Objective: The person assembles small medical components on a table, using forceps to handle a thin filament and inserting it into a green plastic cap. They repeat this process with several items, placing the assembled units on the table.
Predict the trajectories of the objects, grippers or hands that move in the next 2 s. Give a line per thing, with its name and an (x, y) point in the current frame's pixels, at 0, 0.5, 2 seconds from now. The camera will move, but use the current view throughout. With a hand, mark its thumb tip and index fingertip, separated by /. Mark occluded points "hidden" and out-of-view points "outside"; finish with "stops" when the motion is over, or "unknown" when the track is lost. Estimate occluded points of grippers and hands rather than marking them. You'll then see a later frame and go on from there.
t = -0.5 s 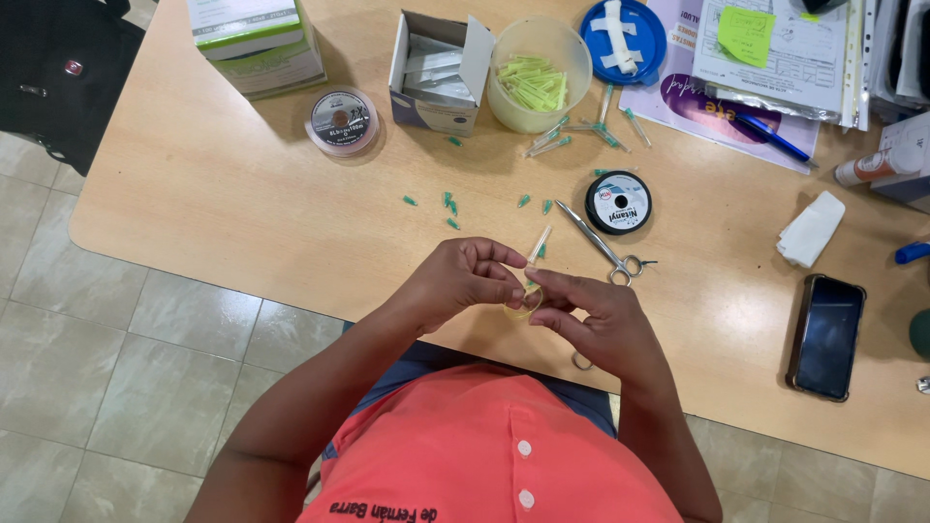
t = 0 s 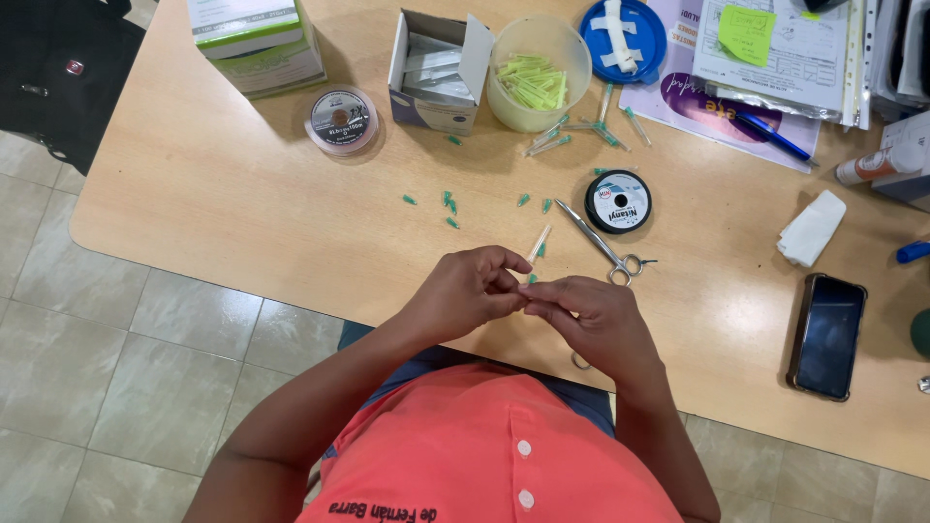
left hand: (524, 299)/(529, 274) (523, 304)/(529, 282) (518, 291)/(511, 301)
right hand: (527, 306)/(522, 292) (530, 292)/(526, 295) (518, 314)/(517, 270)

